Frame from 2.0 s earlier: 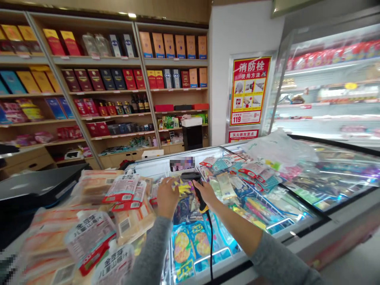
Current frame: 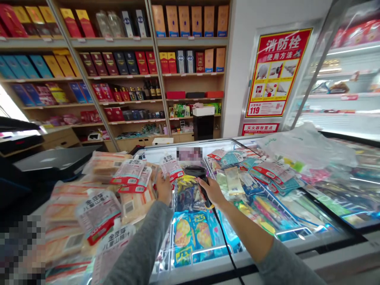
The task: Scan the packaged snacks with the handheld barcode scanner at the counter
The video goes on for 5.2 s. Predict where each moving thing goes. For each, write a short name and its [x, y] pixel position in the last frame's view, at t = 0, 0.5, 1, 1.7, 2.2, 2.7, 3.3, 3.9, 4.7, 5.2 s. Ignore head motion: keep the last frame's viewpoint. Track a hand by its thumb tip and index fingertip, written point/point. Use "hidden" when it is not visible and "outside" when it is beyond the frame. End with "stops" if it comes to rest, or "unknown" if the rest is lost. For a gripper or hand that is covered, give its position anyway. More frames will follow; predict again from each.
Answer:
black and yellow barcode scanner: [198, 176] [197, 180] [195, 181] [195, 180] [195, 178] [177, 173] [179, 175] [288, 171] [308, 178] [227, 172]
red and white spouted pouch: [172, 168] [171, 169] [171, 169] [171, 170] [169, 173] [168, 176] stops
red and white spouted pouch: [275, 172] [275, 172] [275, 172] [275, 172] [275, 172] [275, 172] [275, 172] [275, 172] [224, 170] [195, 169]
right hand: [196, 179]/[200, 187] [195, 183]/[199, 192] [193, 184]/[199, 191] [193, 184]/[198, 191] [192, 180]/[196, 188] [174, 172]/[177, 180] [175, 173]/[178, 181] [280, 167]/[281, 178] [302, 174]/[303, 186] [224, 171]/[227, 180]

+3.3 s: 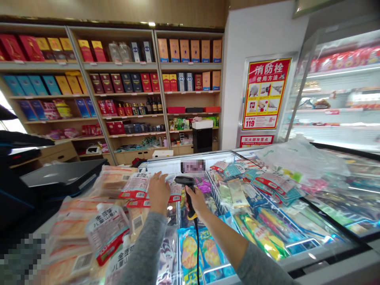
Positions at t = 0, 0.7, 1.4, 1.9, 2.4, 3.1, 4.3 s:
black and yellow barcode scanner: [187, 186] [288, 180] [307, 187] [233, 183] [209, 184] [205, 193] [206, 187]
red and white spouted pouch: [274, 182] [274, 182] [230, 180] [203, 179] [179, 180] hidden [178, 180]
left hand: [165, 182]/[168, 175] [244, 177]/[246, 174] unknown
right hand: [183, 184]/[186, 192] [281, 176]/[283, 188] [302, 183]/[304, 194] [230, 182]/[233, 190] [207, 187]/[210, 194] [205, 197]/[210, 203] [204, 190]/[208, 198]

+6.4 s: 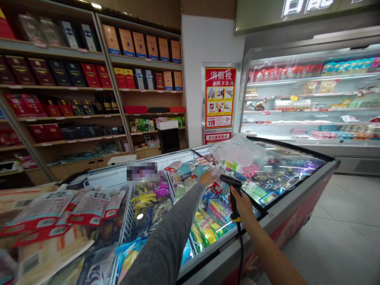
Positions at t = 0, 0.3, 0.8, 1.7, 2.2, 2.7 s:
black and yellow barcode scanner: [233, 186] [203, 186] [152, 196] [147, 203] [147, 203] [146, 197]
red and white spouted pouch: [216, 173] [171, 178] [156, 182] [125, 190] [125, 191] [123, 193]
left hand: [216, 179]/[215, 177] [168, 180]/[170, 177] unknown
right hand: [227, 186]/[231, 194] [199, 185]/[203, 194] [148, 196]/[156, 203] [142, 207]/[151, 215] [142, 207]/[151, 215] [143, 201]/[149, 209]

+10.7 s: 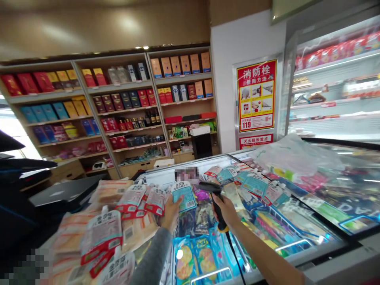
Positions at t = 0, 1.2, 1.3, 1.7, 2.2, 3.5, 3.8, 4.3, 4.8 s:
black and yellow barcode scanner: [213, 192] [196, 204] [196, 204] [196, 204] [199, 201] [171, 202] [244, 189] [275, 183] [253, 179]
teal and white spouted pouch: hidden [174, 195] [174, 195] [174, 195] [175, 198] [116, 264] stops
teal and white spouted pouch: [255, 184] [255, 184] [255, 184] [255, 184] [255, 184] [255, 184] [255, 183] [254, 181] [230, 184]
right hand: [212, 193]/[214, 204] [196, 208]/[202, 216] [195, 208]/[202, 216] [195, 207]/[201, 213] [197, 202]/[203, 209] [168, 203]/[173, 212] [243, 189]/[242, 198] [274, 182]/[270, 191] [251, 179]/[252, 189]

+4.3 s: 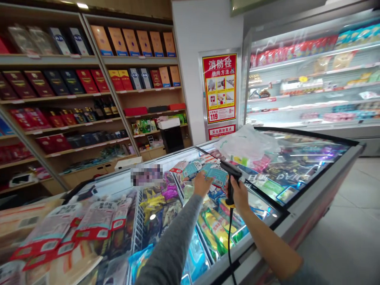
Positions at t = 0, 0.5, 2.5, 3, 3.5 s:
black and yellow barcode scanner: [232, 175] [213, 175] [150, 211] [150, 206] [62, 249]
teal and white spouted pouch: [216, 175] [193, 182] [129, 201] [111, 197] [13, 262]
left hand: [214, 180]/[208, 176] [188, 184]/[183, 182] [131, 207]/[125, 201] [110, 208]/[106, 203] [2, 272]/[6, 251]
right hand: [230, 175]/[228, 183] [211, 175]/[213, 185] [146, 216]/[155, 221] [145, 215]/[155, 217] [47, 260]/[74, 260]

